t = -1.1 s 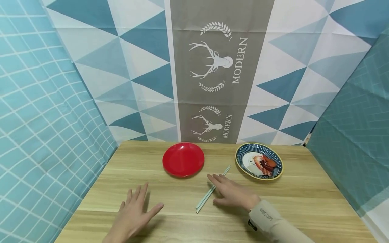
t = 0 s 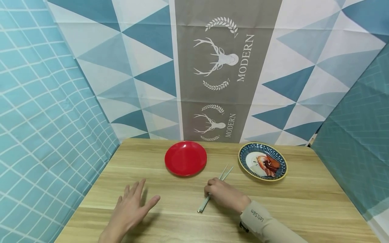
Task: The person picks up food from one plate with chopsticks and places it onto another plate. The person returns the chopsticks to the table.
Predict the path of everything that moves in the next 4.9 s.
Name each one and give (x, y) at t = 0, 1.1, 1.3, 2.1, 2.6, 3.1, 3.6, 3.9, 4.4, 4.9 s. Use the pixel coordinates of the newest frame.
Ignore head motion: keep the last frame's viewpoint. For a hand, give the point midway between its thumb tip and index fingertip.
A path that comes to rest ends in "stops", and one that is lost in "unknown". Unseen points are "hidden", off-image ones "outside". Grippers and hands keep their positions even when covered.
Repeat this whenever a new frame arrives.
pair of pale green chopsticks: (215, 190) (206, 183) (214, 176) (232, 171) (234, 173) (240, 172) (235, 175) stops
left hand: (146, 189) (150, 189) (147, 191) (150, 191) (158, 187) (160, 182) (160, 179) (160, 180) (160, 179) (162, 173)
right hand: (204, 198) (202, 185) (211, 173) (230, 168) (230, 166) (233, 168) (226, 174) (230, 171) (233, 173) (234, 172)

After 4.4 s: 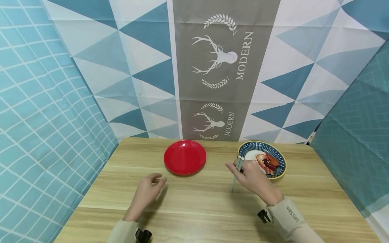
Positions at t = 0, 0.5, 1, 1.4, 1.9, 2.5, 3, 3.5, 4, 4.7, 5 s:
pair of pale green chopsticks: (236, 176) (237, 174) (238, 172) (237, 173) (238, 173) (242, 179) (249, 178) (261, 175) (274, 170) (303, 169) (308, 170)
left hand: (160, 178) (161, 172) (167, 172) stops
right hand: (232, 172) (234, 171) (233, 168) (232, 166) (235, 168) (243, 174) (244, 179) (258, 176) (274, 169) (301, 166) (306, 167)

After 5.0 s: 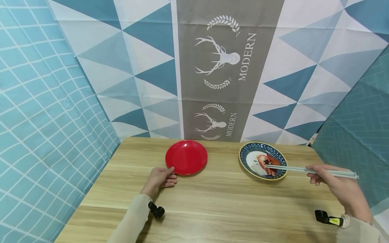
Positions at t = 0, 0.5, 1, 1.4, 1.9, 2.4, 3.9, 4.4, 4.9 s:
pair of pale green chopsticks: (309, 171) (310, 171) (305, 169) (300, 170) (293, 168) (288, 165) (287, 165) (290, 166) (294, 167)
orange and white shrimp: (261, 160) (261, 160) (261, 160) (261, 160) (261, 160) (260, 157) (254, 156) (252, 160) (253, 163)
right hand: (308, 168) (309, 168) (302, 166) (297, 167) (291, 163) (283, 163) (286, 161) (288, 162) (291, 163)

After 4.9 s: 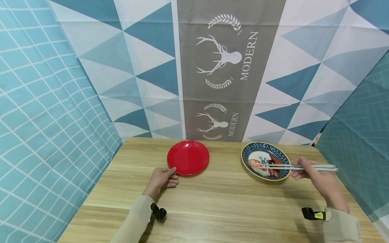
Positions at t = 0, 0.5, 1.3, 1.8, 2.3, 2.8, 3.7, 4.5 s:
pair of pale green chopsticks: (297, 167) (298, 168) (294, 166) (289, 168) (282, 169) (278, 169) (269, 167) (265, 162)
orange and white shrimp: (255, 164) (255, 166) (251, 167) (248, 171) (242, 173) (240, 172) (234, 170) (230, 168)
right hand: (294, 163) (295, 164) (292, 161) (288, 164) (281, 165) (278, 164) (270, 162) (265, 156)

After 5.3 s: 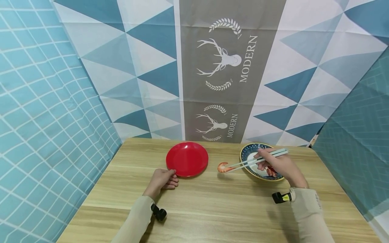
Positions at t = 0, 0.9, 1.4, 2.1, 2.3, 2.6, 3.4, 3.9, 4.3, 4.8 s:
pair of pale green chopsticks: (255, 161) (245, 157) (241, 154) (235, 155) (235, 155) (234, 155) (229, 154) (226, 154) (224, 155) (220, 154)
orange and white shrimp: (224, 167) (215, 163) (211, 162) (207, 162) (207, 163) (207, 163) (203, 158) (200, 157) (199, 156) (197, 154)
right hand: (255, 156) (246, 153) (240, 150) (235, 152) (234, 152) (233, 151) (227, 151) (223, 151) (221, 152) (217, 152)

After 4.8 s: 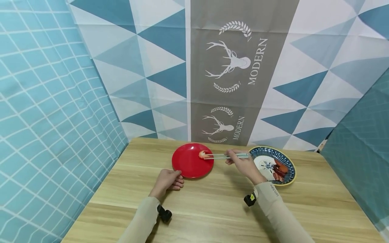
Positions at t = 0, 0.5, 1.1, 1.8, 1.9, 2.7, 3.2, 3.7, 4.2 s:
pair of pale green chopsticks: (227, 156) (224, 156) (224, 156) (221, 160) (220, 159) (220, 157) (241, 160) (269, 163) (290, 166)
right hand: (223, 154) (221, 154) (220, 154) (216, 158) (215, 158) (217, 155) (240, 156) (268, 159) (290, 162)

